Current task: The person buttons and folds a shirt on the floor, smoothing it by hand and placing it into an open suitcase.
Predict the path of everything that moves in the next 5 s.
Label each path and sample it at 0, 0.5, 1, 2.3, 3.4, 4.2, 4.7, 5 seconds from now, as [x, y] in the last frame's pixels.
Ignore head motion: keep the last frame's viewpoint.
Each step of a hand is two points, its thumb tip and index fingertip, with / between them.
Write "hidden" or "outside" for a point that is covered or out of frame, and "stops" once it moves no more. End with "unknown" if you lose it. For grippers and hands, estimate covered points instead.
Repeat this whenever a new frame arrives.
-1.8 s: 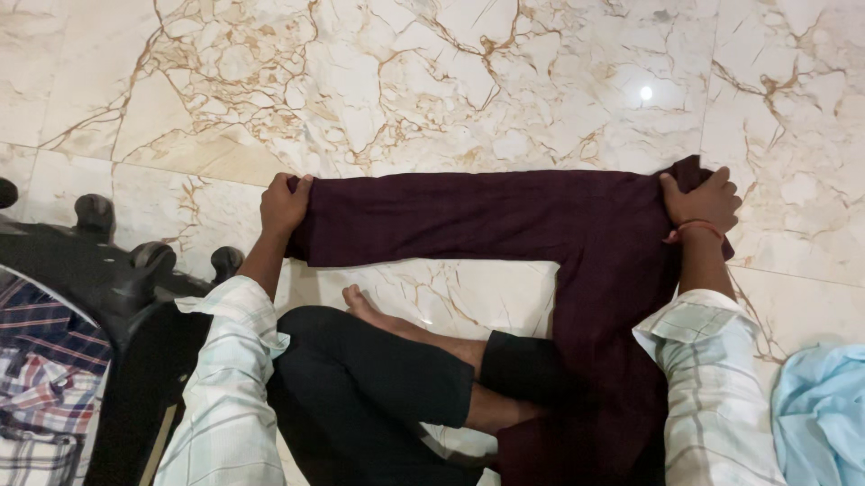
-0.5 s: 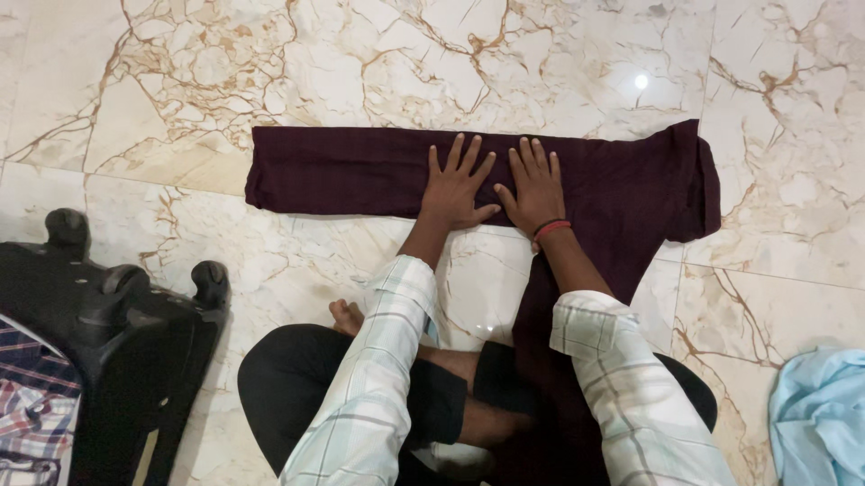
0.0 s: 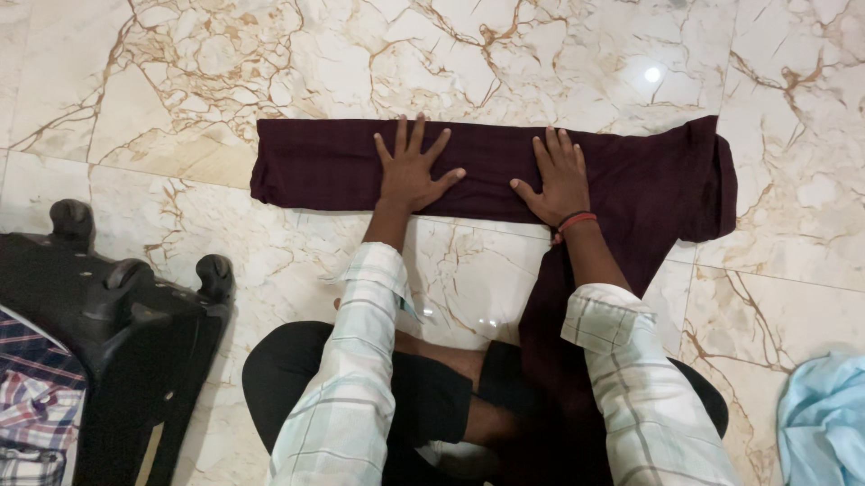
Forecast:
left hand: [464, 174]/[446, 130] [359, 150]/[316, 126] [490, 196]/[490, 163] [482, 200]/[464, 149] [446, 185]/[422, 139] [301, 152]/[260, 144] [294, 155]/[257, 147] [298, 151]/[252, 144]
right hand: [513, 180]/[538, 137] [604, 179]/[648, 147] [542, 196]/[565, 156] [497, 172]/[497, 153] [475, 181]/[497, 141] [584, 163]/[626, 135] [628, 174]/[676, 152] [625, 177]/[674, 152]

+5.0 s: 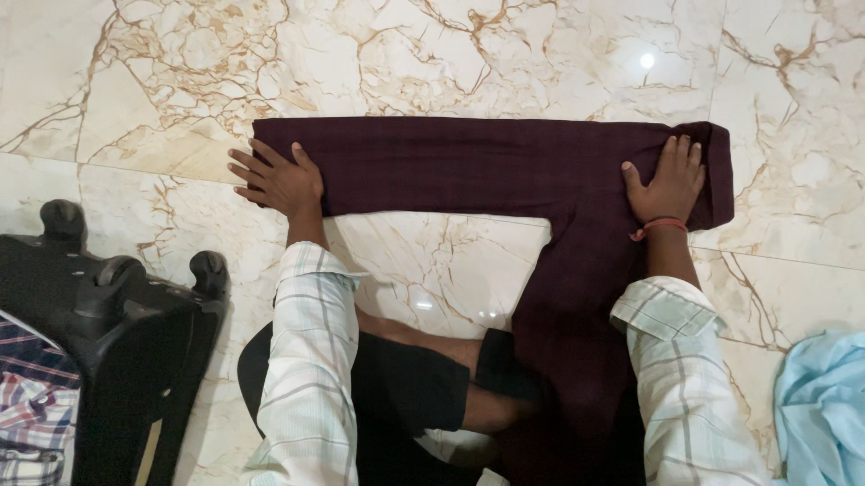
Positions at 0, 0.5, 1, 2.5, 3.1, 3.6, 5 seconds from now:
maroon button-up shirt: [546, 175] [546, 175] [546, 175] [582, 239] [586, 242] [587, 257] [500, 222]
left hand: [298, 143]/[252, 137] [427, 158]/[410, 123] [436, 175]/[398, 129] [508, 465]/[555, 429] [531, 473]/[553, 454] outside/[560, 467] [273, 212]/[279, 195]
right hand: [626, 164]/[676, 138] [602, 165]/[635, 135] [553, 180]/[576, 142] [583, 324]/[589, 290] [590, 312]/[600, 278] [586, 306]/[594, 277] [666, 223]/[668, 211]

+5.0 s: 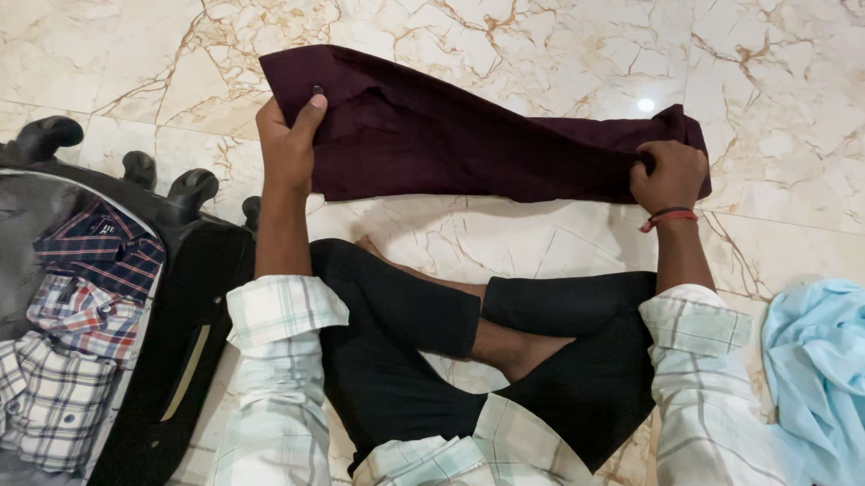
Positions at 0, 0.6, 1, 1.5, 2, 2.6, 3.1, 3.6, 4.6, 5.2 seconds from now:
left hand: [326, 101]/[330, 92] [319, 124]/[319, 118] [309, 135]/[299, 131] [299, 111]/[297, 109] [313, 160]/[287, 138] [378, 149]/[354, 109] [406, 184]/[395, 148] [414, 186]/[405, 162] [479, 166]/[467, 129] [417, 142]/[383, 121]
right hand: [640, 165]/[640, 154] [641, 155]/[651, 137] [641, 156]/[658, 129] [601, 153]/[625, 125] [596, 157]/[635, 123] [534, 166]/[550, 133] [550, 174]/[577, 136] [570, 185]/[586, 145] [477, 160]/[486, 133] [492, 153]/[510, 124]

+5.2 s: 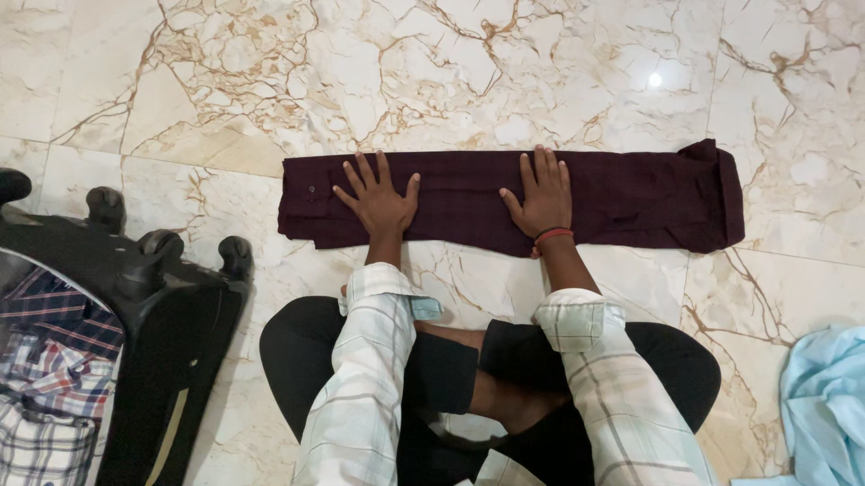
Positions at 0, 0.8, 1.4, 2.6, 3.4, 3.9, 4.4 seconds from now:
maroon button-up shirt: [511, 201] [511, 201] [524, 211] [535, 227] [561, 225] [565, 223] [568, 222]
left hand: [418, 177]/[380, 151] [395, 174]/[356, 155] [342, 179]/[319, 172] [336, 198]/[330, 187] [459, 205]/[443, 165] [430, 225]/[415, 175] [413, 206]/[377, 186]
right hand: [503, 189]/[524, 155] [588, 176]/[630, 155] [629, 183]/[679, 164] [467, 190]/[476, 172] [461, 190]/[451, 192] [470, 213]/[490, 181] [433, 239]/[451, 199]

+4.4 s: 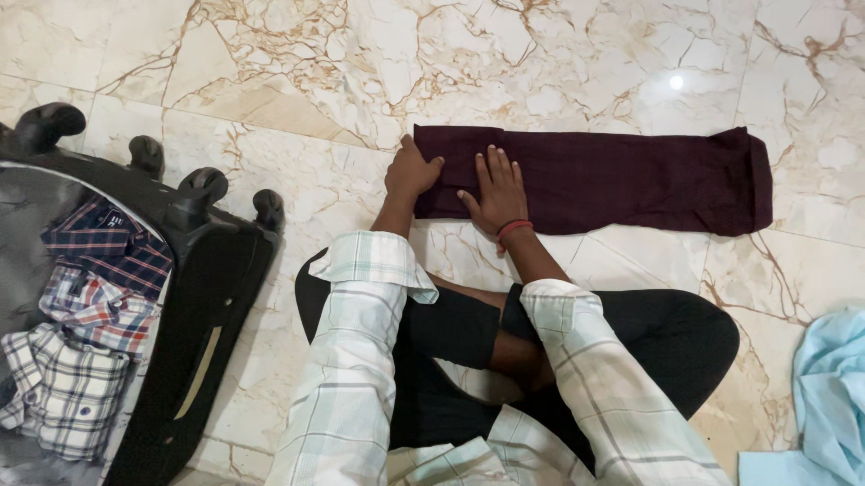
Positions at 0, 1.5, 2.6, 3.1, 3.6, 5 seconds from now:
maroon button-up shirt: [592, 180] [556, 188] [553, 181] [553, 181] [555, 186] [474, 188]
left hand: [442, 162]/[408, 143] [501, 192]/[502, 152] [504, 186]/[492, 145] [504, 188]/[493, 144] [455, 166]/[427, 158] [502, 197]/[500, 178]
right hand: [460, 193]/[480, 155] [552, 201]/[561, 190] [500, 217]/[511, 166] [485, 225]/[505, 158] [483, 225]/[512, 169] [534, 214]/[549, 190]

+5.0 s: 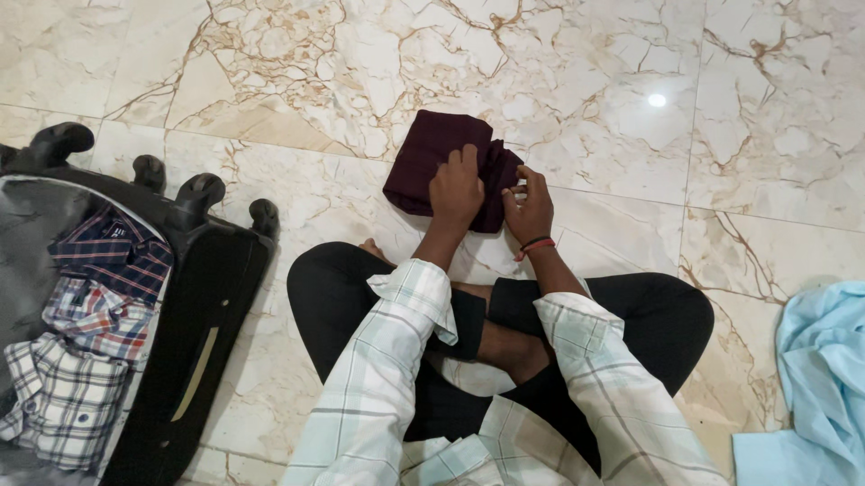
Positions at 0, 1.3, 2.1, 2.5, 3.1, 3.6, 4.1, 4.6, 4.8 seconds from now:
maroon button-up shirt: [449, 169] [460, 177] [483, 186] [489, 197] [512, 194] stops
left hand: [475, 175]/[471, 157] [499, 217]/[492, 173] [459, 183]/[426, 153] [465, 182]/[454, 166] [456, 213]/[470, 204] [488, 188]/[468, 183] [481, 185]/[467, 173] [482, 168]/[474, 179] [478, 168]/[471, 176]
right hand: [506, 191]/[517, 168] [510, 193]/[534, 167] [509, 198]/[545, 170] [524, 182]/[531, 172] [569, 204]/[561, 187] [576, 173]/[566, 172] [544, 188]/[561, 174] stops

